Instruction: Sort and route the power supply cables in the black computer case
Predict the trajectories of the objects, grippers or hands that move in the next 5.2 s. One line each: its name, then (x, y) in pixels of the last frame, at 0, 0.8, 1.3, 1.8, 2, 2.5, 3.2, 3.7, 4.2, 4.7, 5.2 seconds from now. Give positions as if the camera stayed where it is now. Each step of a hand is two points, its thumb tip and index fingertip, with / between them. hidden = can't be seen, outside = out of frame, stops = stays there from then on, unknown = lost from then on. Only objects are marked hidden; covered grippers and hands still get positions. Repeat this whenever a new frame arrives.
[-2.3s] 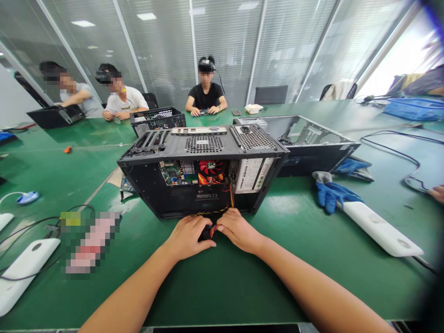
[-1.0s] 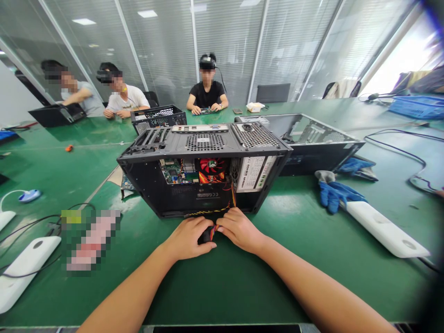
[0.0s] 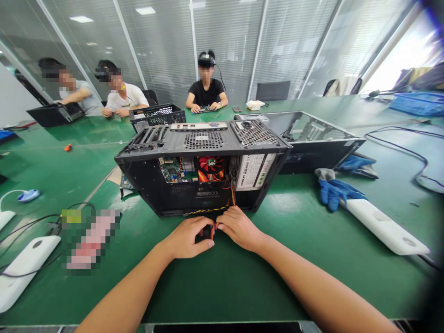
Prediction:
left hand: (211, 243)/(214, 230) (214, 244)/(212, 229) (215, 240)/(210, 226) (215, 240)/(212, 225) (213, 239)/(211, 224) (218, 242)/(210, 227) (211, 241)/(216, 232) (215, 237)/(210, 226) (210, 233)/(213, 223) stops

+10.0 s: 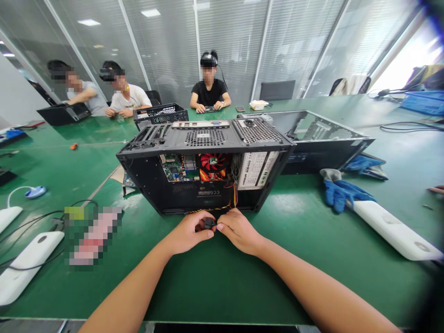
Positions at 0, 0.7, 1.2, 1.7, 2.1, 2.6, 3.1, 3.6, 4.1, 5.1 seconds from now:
right hand: (217, 224)/(221, 233) (217, 223)/(223, 233) (217, 224)/(224, 234) (218, 223)/(225, 233) (219, 222)/(224, 232) (219, 222)/(225, 233) (219, 226)/(218, 225) (223, 223)/(216, 222) stops

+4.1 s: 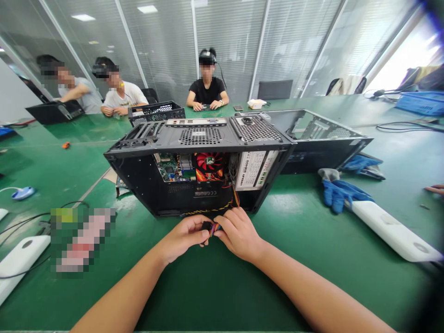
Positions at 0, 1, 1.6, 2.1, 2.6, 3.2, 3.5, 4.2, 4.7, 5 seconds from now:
left hand: (211, 233)/(215, 227) (211, 234)/(215, 226) (210, 236)/(212, 221) (211, 236)/(213, 222) (213, 237)/(212, 220) (211, 236)/(212, 219) (210, 236)/(211, 220) (210, 235)/(211, 223) (210, 234)/(211, 221) (210, 236)/(211, 218)
right hand: (215, 232)/(214, 223) (216, 231)/(212, 223) (215, 229)/(216, 227) (216, 228)/(216, 228) (216, 227)/(217, 230) stops

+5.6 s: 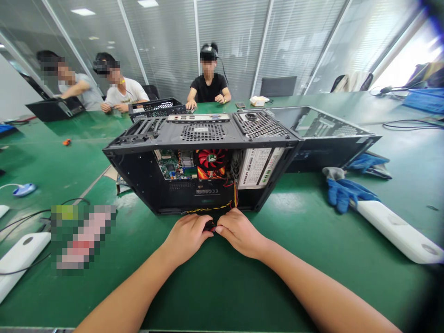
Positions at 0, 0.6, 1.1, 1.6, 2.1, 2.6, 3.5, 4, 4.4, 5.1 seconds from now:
right hand: (215, 226)/(222, 236) (215, 228)/(219, 233) (216, 224)/(223, 235) (215, 229)/(220, 235) (215, 229)/(221, 235) (216, 225)/(221, 234) (216, 225)/(221, 233) (216, 226)/(221, 232) (216, 227)/(222, 233) (222, 221)/(220, 225)

